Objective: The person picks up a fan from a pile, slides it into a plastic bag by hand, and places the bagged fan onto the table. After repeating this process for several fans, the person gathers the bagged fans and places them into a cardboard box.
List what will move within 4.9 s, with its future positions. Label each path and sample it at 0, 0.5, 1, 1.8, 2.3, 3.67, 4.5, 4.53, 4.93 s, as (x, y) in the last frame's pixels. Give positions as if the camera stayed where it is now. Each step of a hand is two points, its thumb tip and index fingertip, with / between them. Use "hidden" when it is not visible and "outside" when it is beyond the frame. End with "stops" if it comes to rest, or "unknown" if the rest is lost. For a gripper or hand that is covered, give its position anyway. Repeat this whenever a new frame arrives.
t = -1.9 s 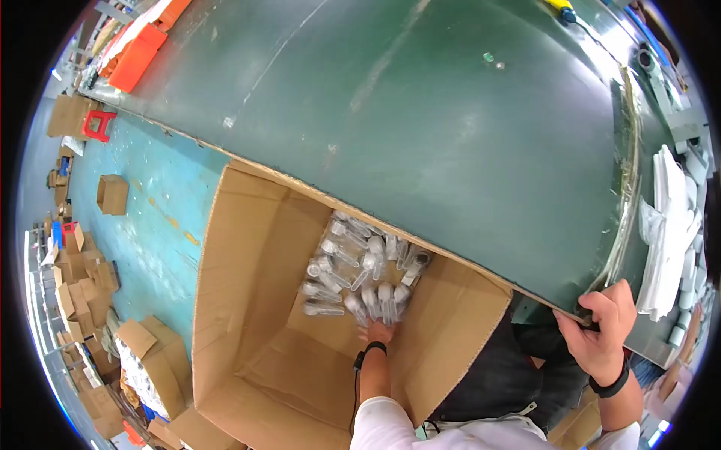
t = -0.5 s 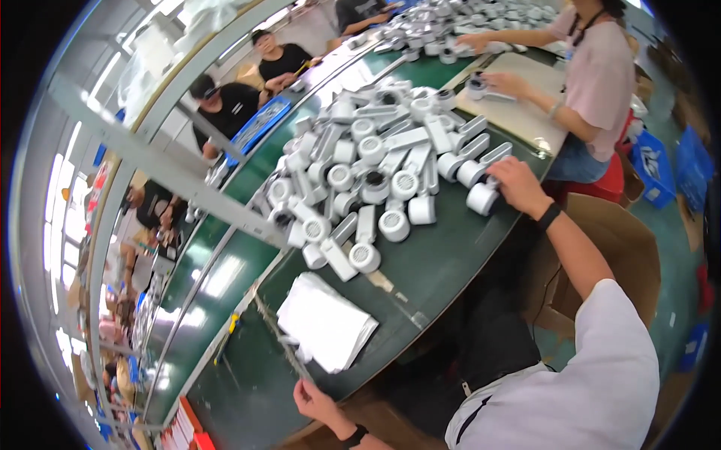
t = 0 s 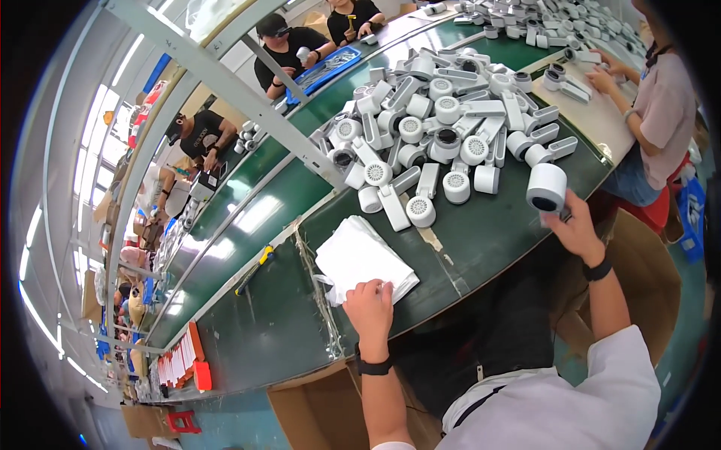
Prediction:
white handheld fan: (548, 193) (476, 251) (465, 264) (460, 269) (453, 272) (446, 319) (424, 276) (421, 279) (344, 309)
clear plastic bag: hidden hidden hidden (365, 267) (374, 286) (413, 277) (426, 279) (422, 281) (355, 309)
left hand: (388, 285)/(380, 285) (374, 282)/(370, 282) (378, 285)/(375, 284) (367, 287)/(364, 280) (380, 292)/(380, 289) (412, 289)/(413, 288) (419, 309)/(414, 295) (421, 309)/(416, 295) (366, 329)/(355, 310)
right hand: (546, 217)/(547, 195) (486, 274)/(481, 257) (474, 288)/(468, 269) (470, 293)/(466, 274) (462, 301)/(458, 278) (470, 323)/(449, 274) (435, 296)/(434, 271) (434, 296)/(431, 273) (430, 310)/(428, 305)

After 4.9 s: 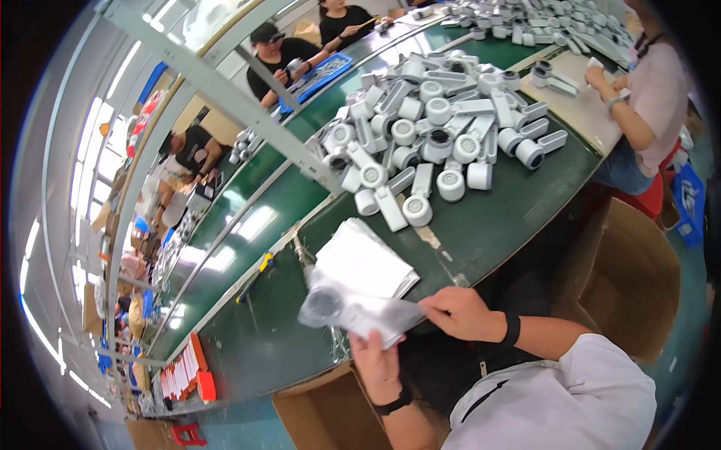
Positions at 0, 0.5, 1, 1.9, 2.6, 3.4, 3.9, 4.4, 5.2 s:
white handheld fan: (345, 312) (296, 323) stops
white handheld fan: (539, 150) (539, 149) (536, 159) (431, 332) (424, 316) (417, 278) (380, 302) (274, 350) (283, 333)
clear plastic bag: (355, 312) (297, 324) stops
clear plastic bag: hidden hidden hidden (372, 287) (384, 291) (420, 282) (391, 303) (275, 350) (282, 334)
left hand: (367, 331)/(355, 313) (311, 335)/(292, 337) (387, 292)/(379, 289) (386, 295)/(387, 294) (385, 301)/(388, 298) (459, 326)/(457, 324) (405, 323)/(400, 301) (292, 360)/(283, 362) (381, 298)/(370, 290)
right hand: (429, 308)/(427, 303) (532, 155)/(526, 144) (551, 165)/(545, 152) (454, 332)/(440, 302) (441, 314)/(412, 293) (427, 290)/(427, 252) (420, 295)/(417, 286) (425, 296)/(425, 292) (457, 248)/(456, 243)

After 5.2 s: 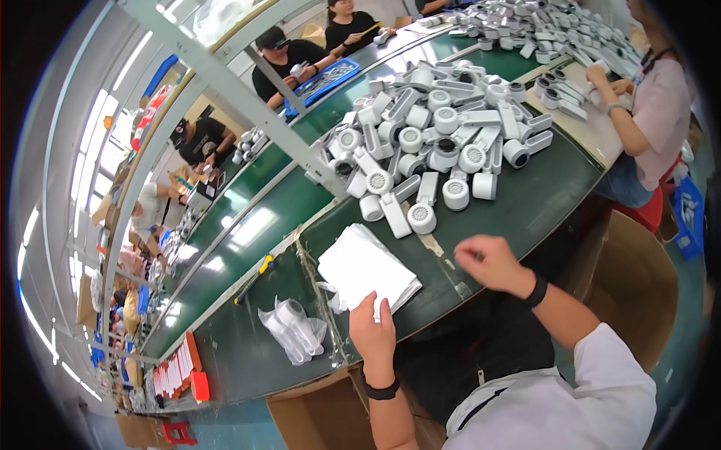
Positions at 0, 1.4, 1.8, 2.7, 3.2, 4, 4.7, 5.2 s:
white handheld fan: (486, 180) (475, 235) (440, 274) (459, 319) (441, 296) (420, 298) (269, 354) (277, 347)
clear plastic bag: hidden hidden (400, 286) (418, 279) (426, 279) (423, 297) (267, 351) (276, 347)
left hand: (384, 302)/(373, 294) (386, 301)/(382, 299) (416, 299)/(417, 294) (413, 297)/(416, 291) (421, 298)/(420, 292) (433, 317)/(430, 298) (300, 365)/(280, 361) (280, 358)/(280, 360)
right hand: (462, 255)/(461, 250) (486, 235)/(471, 216) (431, 313)/(433, 279) (480, 329)/(459, 274) (453, 314)/(442, 274) (443, 294)/(443, 286) (446, 288)/(444, 285) (444, 281)/(445, 279)

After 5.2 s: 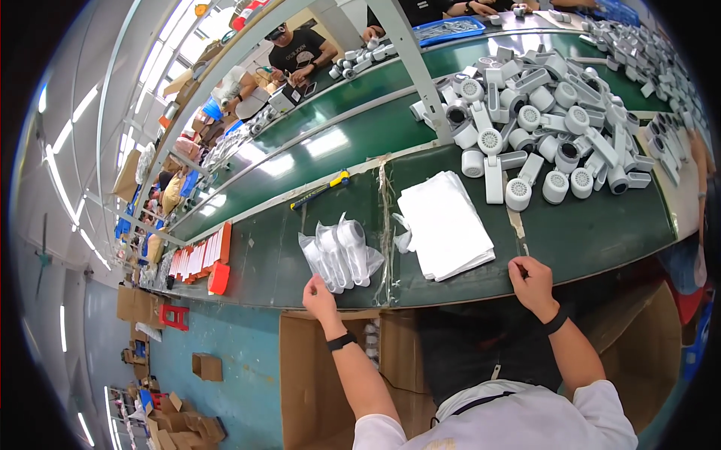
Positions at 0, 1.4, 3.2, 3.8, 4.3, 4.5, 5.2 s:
white handheld fan: (522, 186) (523, 187) (503, 288) (516, 265) (453, 272) (394, 277) (307, 268)
clear plastic bag: hidden hidden (489, 264) (518, 266) (466, 275) (405, 272) (307, 268)
left hand: (317, 277)/(316, 278) (451, 254)/(445, 247) (470, 274)/(469, 275) (506, 315)/(508, 308) (460, 294)/(465, 273) (407, 297)/(406, 280) (312, 284)/(302, 285)
right hand: (513, 264)/(514, 263) (534, 187)/(527, 174) (503, 295)/(501, 267) (508, 275)/(514, 244) (505, 275)/(505, 265) (498, 287)/(496, 282) (495, 272)/(495, 269)

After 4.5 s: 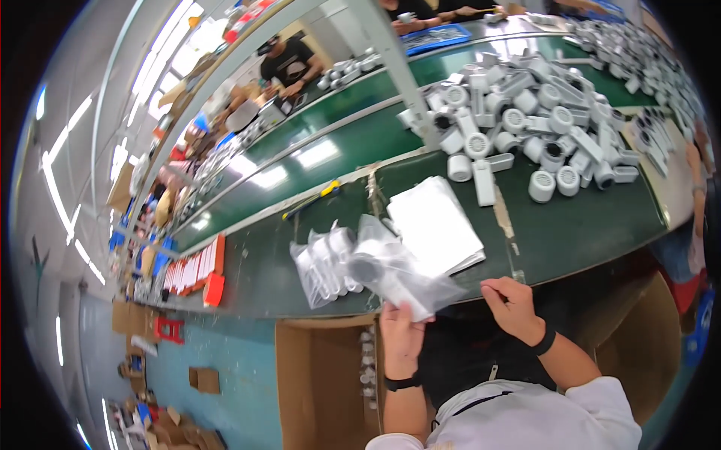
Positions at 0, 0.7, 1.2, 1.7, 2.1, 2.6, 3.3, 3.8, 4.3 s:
white handheld fan: (385, 281) (300, 278) stops
white handheld fan: (481, 163) (481, 163) (481, 163) (482, 161) (518, 184) (498, 238) (518, 245) (500, 303) (500, 280)
clear plastic bag: (397, 276) (300, 278) stops
clear plastic bag: hidden hidden hidden hidden hidden (465, 255) (484, 268) (482, 245) (485, 233)
left hand: (400, 301)/(397, 284) (305, 294)/(296, 295) (412, 268)/(406, 258) (450, 254)/(443, 251) (437, 243)/(434, 242) (463, 263)/(463, 263) (470, 261)/(469, 261) (475, 260)/(477, 258) (477, 268)/(472, 264)
right hand: (488, 287)/(487, 282) (485, 273)/(486, 270) (549, 188)/(547, 173) (471, 197)/(491, 167) (506, 224)/(497, 196) (473, 277)/(484, 262) (510, 276)/(516, 257) (513, 317)/(504, 271) (499, 298)/(498, 266)

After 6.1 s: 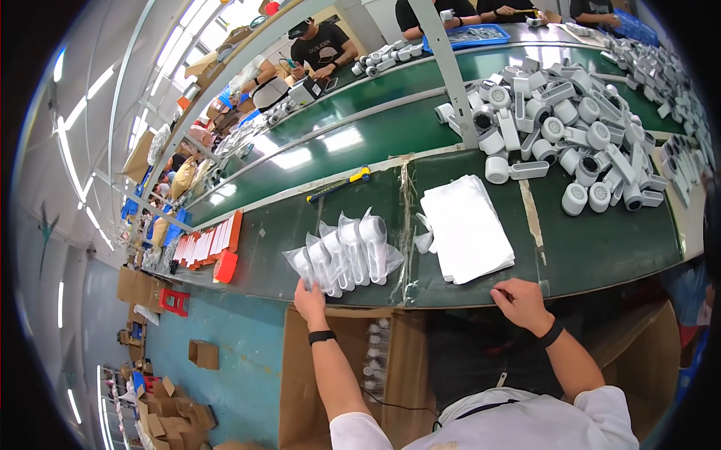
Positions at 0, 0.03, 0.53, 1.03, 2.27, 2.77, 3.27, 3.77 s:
white handheld fan: (375, 246) (375, 246) (375, 246) (369, 244) (367, 236) (368, 238) (367, 241) (355, 258)
white handheld fan: (355, 250) (355, 250) (355, 250) (350, 242) (348, 236) (349, 236) (348, 238) (335, 251)
white handheld fan: (339, 256) (339, 256) (339, 256) (333, 246) (331, 244) (331, 244) (332, 247) (315, 262)
white handheld fan: (323, 264) (323, 264) (323, 264) (318, 255) (317, 253) (317, 252) (318, 257) (302, 273)
white handheld fan: (305, 269) (305, 267) (304, 266) (304, 264) (303, 260) (303, 260) (304, 263) (288, 282)
clear plastic bag: (379, 250) (379, 250) (379, 250) (371, 248) (368, 240) (368, 243) (367, 246) (357, 262)
clear plastic bag: (355, 250) (355, 250) (355, 250) (350, 239) (348, 233) (348, 233) (348, 235) (334, 248)
clear plastic bag: (339, 256) (339, 256) (339, 256) (331, 244) (329, 242) (330, 242) (331, 245) (314, 260)
clear plastic bag: (323, 264) (323, 264) (323, 264) (316, 252) (315, 251) (316, 251) (317, 255) (300, 272)
clear plastic bag: (303, 267) (303, 265) (302, 266) (302, 264) (301, 260) (301, 260) (302, 263) (285, 281)
left hand: (313, 280)/(301, 281) (314, 279)/(302, 280) (375, 262)/(332, 256) (365, 267)/(322, 260) (364, 263)/(328, 264) (359, 265)/(329, 265) (357, 268)/(330, 268) (346, 288)/(317, 290)

